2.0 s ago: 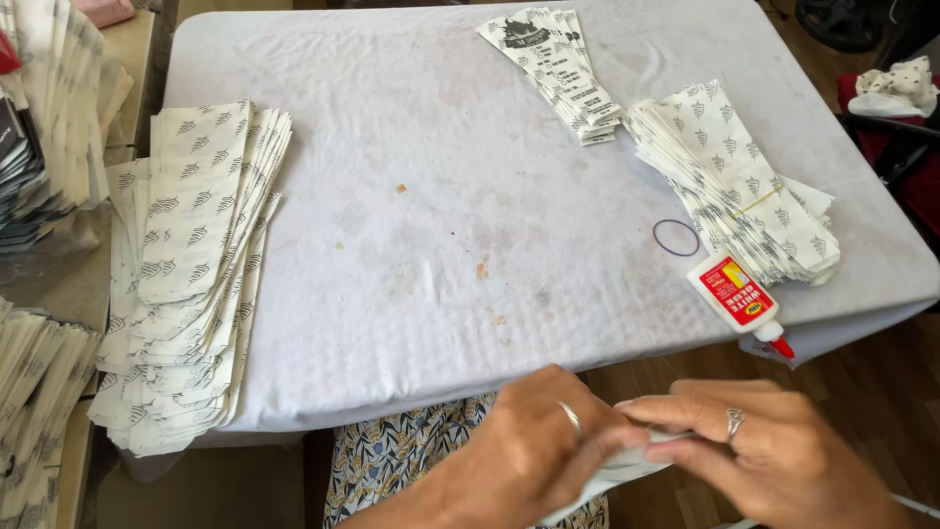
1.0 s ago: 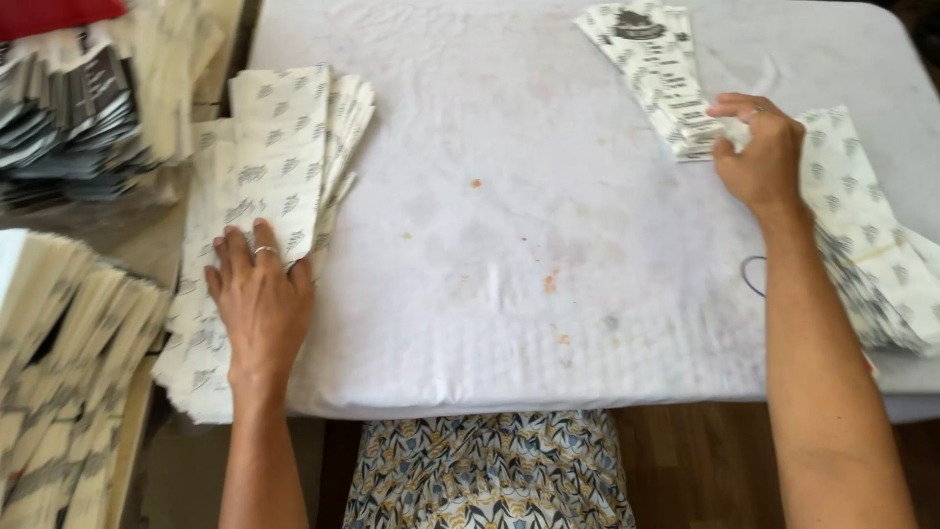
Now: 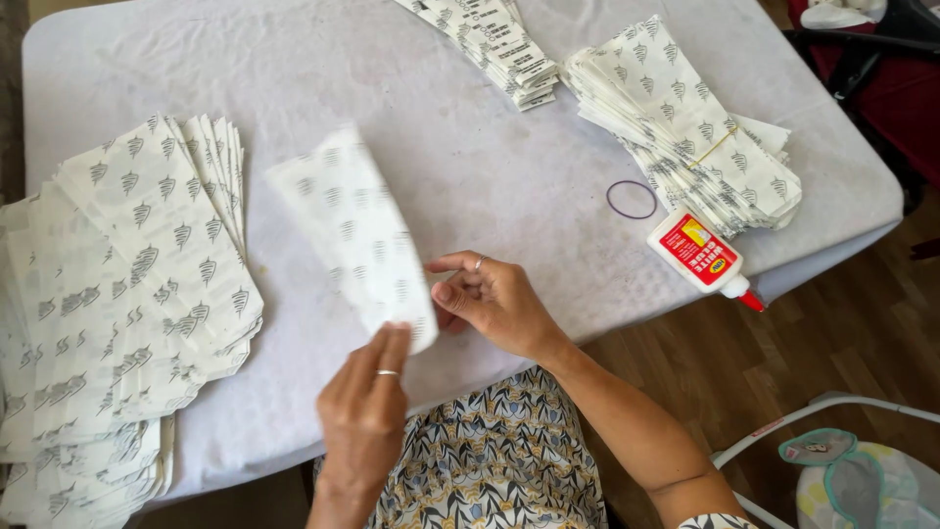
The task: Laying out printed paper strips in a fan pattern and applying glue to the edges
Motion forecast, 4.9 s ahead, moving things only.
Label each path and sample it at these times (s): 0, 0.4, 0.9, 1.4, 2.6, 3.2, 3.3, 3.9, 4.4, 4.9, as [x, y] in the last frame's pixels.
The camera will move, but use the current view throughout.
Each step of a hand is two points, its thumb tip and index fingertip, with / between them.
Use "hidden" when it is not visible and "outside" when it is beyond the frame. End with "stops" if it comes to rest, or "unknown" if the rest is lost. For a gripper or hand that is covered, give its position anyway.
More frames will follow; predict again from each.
tapered printed paper strip: [364, 235] [456, 229] [478, 232] [477, 232] [489, 235] [491, 236] [492, 234] [516, 216] [567, 210] [571, 209]
tapered printed paper strip: [326, 228] [390, 243] [399, 244] stops
left hand: [374, 360]/[403, 327] [422, 362]/[436, 330] [523, 355]/[512, 324] [525, 350]/[517, 331] [533, 341]/[525, 350] [519, 350]/[524, 334] [519, 347]/[522, 328] [484, 356]/[476, 326] [461, 370]/[441, 336] [436, 375]/[433, 341]
right hand: [436, 293]/[427, 269] [490, 285]/[498, 281] [548, 331]/[539, 315] [544, 329]/[538, 328] [551, 334]/[558, 338] [557, 331]/[559, 320] [559, 330]/[559, 309] [576, 307]/[580, 295] [629, 282]/[633, 276] [462, 364]/[458, 349]

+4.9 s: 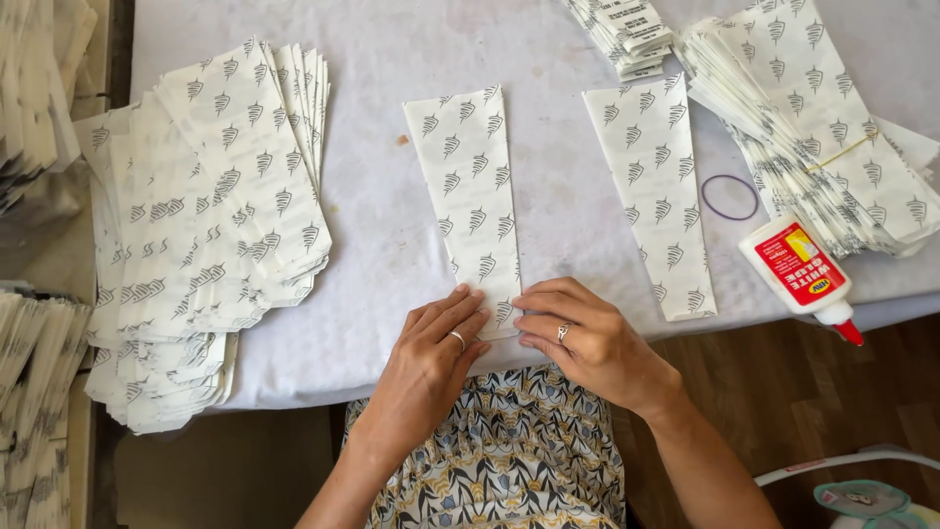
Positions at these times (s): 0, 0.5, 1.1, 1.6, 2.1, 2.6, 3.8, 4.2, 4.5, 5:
tapered printed paper strip: [470, 206] [470, 203] [542, 216] [541, 216] [549, 210] [546, 210] [598, 201] stops
left hand: [487, 344]/[490, 309] [480, 336]/[485, 330] [540, 349]/[550, 344] [559, 338]/[551, 342] [540, 343]/[553, 329] [543, 345]/[559, 326] [580, 330]/[606, 309] [618, 334]/[621, 316] [624, 332]/[625, 314] [620, 332]/[616, 313]
right hand: [517, 338]/[517, 322] [512, 323]/[519, 324] [576, 350]/[580, 339] [577, 334]/[583, 340] [591, 336]/[591, 327] [578, 327]/[590, 313] [637, 306]/[634, 298] [688, 300]/[688, 292] [681, 313]/[688, 296] [679, 315]/[681, 310]

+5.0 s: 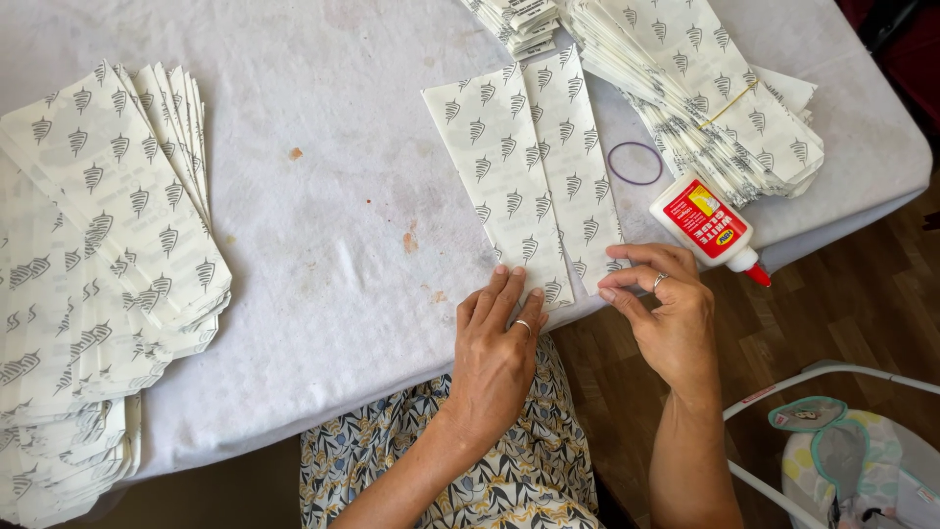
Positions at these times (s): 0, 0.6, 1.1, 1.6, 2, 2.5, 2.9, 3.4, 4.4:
tapered printed paper strip: hidden hidden hidden hidden hidden hidden hidden [469, 164] [427, 216]
tapered printed paper strip: hidden [62, 225] [62, 225] [82, 188] [76, 171] [69, 194] [68, 173] [398, 155] [356, 222]
left hand: [547, 313]/[541, 295] [264, 268]/[217, 251] [175, 280]/[184, 277] [228, 238]/[128, 260] [132, 258]/[83, 297] outside/[3, 325] [72, 323]/[35, 348] [367, 318]/[362, 311] [467, 335]/[461, 319]
right hand: [601, 286]/[602, 281] [599, 274]/[599, 263] [602, 276]/[604, 266] [627, 262]/[627, 256] [641, 258]/[645, 259] [609, 266]/[613, 269] [515, 295]/[514, 290] [406, 275]/[415, 285] [489, 300]/[482, 291]

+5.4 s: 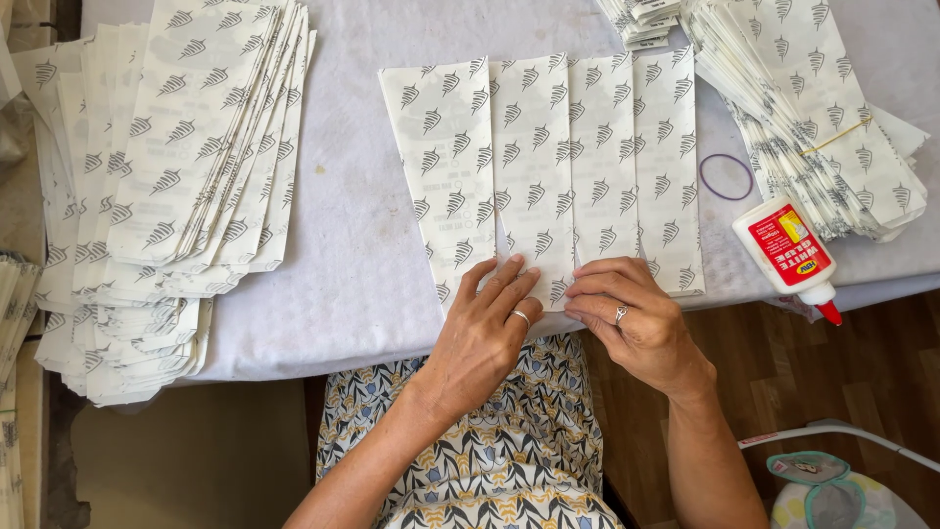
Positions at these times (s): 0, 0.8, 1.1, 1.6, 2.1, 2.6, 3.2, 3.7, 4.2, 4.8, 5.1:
tapered printed paper strip: hidden hidden hidden hidden hidden hidden [462, 212] [471, 192] [464, 195] stops
tapered printed paper strip: [448, 179] [448, 179] [448, 179] [448, 192] [445, 190] [443, 192] [440, 205] [386, 203] [369, 198] stops
left hand: [546, 308]/[535, 310] [555, 302]/[538, 309] [540, 303]/[542, 298] [465, 333]/[458, 310] [457, 322]/[459, 323] [461, 318]/[459, 321] [439, 285]/[398, 254] [386, 274]/[345, 250] [495, 329]/[486, 322] [489, 325]/[482, 326] [492, 319]/[480, 323]
right hand: [568, 307]/[567, 311] [566, 302]/[569, 300] [570, 299]/[567, 298] [520, 318]/[508, 305] [535, 317]/[534, 317] [558, 307]/[555, 293] [488, 280]/[502, 238] [508, 249]/[516, 239] [505, 255]/[514, 256] [512, 317]/[507, 319] [512, 315]/[510, 320]

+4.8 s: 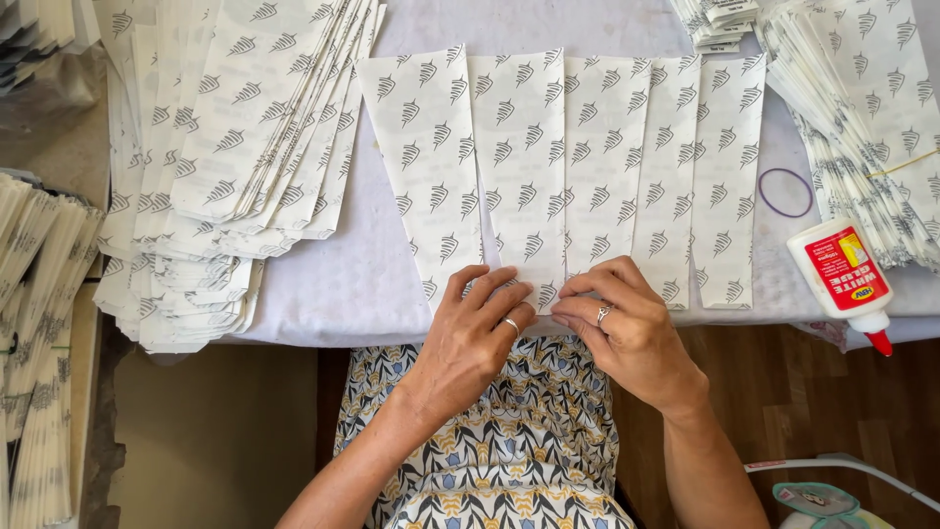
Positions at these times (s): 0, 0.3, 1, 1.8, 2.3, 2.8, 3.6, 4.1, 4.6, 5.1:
tapered printed paper strip: [429, 176] [429, 176] [429, 176] [432, 178] [435, 183] [442, 183] [433, 182] [423, 208] stops
tapered printed paper strip: hidden hidden hidden hidden [242, 98] [242, 98] [242, 98] [242, 98] [207, 65] [225, 87]
left hand: [537, 314]/[529, 315] [540, 308]/[527, 311] [540, 303]/[527, 311] [490, 326]/[469, 291] [455, 325]/[451, 316] [468, 320]/[463, 318] [458, 312]/[458, 305] [375, 201]/[305, 156] [247, 146]/[205, 111] [244, 157]/[238, 143]
right hand: [560, 309]/[554, 310] [559, 307]/[557, 311] [555, 303]/[559, 302] [558, 303]/[547, 291] [467, 326]/[465, 319] [482, 319]/[483, 323] [477, 306]/[483, 305] [489, 306]/[468, 301] [487, 310]/[468, 308] [488, 311]/[467, 309]

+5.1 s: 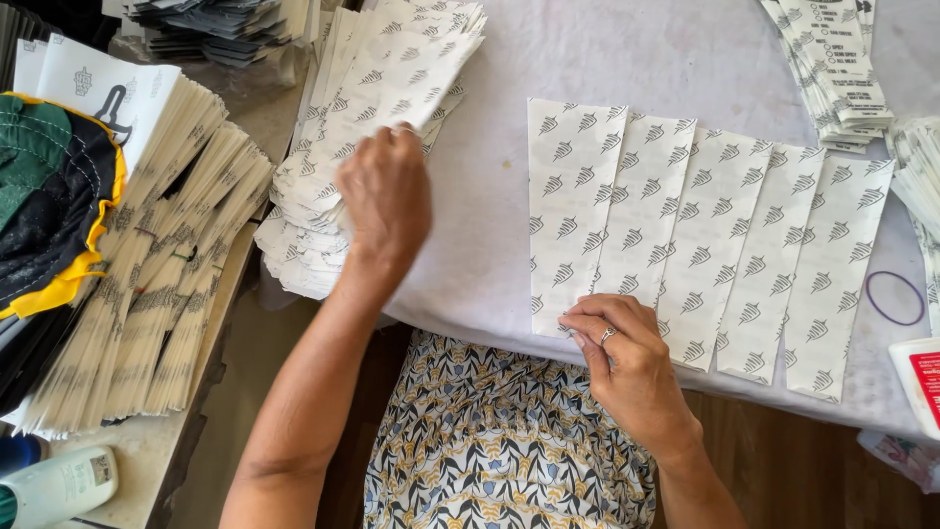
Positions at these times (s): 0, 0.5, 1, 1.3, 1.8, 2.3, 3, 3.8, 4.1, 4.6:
tapered printed paper strip: [408, 91] [513, 182] [515, 184] [528, 188] [526, 193] [523, 194] [520, 204] stops
tapered printed paper strip: hidden [373, 108] [373, 108] [373, 108] [373, 108] [373, 108] [382, 91] [452, 176] stops
left hand: [401, 149]/[399, 137] [483, 245]/[496, 223] [482, 277]/[498, 222] [530, 276]/[519, 237] [501, 326]/[499, 315] [505, 308]/[497, 309] [365, 166]/[346, 153] [472, 253]/[459, 260] [502, 297]/[467, 272] [437, 305]/[437, 306]
right hand: [581, 330]/[563, 322] [581, 328]/[564, 321] [587, 328]/[565, 317] [586, 324]/[567, 314] [514, 327]/[517, 316] [518, 310]/[522, 314] [520, 319]/[519, 324] [518, 314]/[521, 316] [519, 316]/[515, 316] [455, 321]/[453, 313]

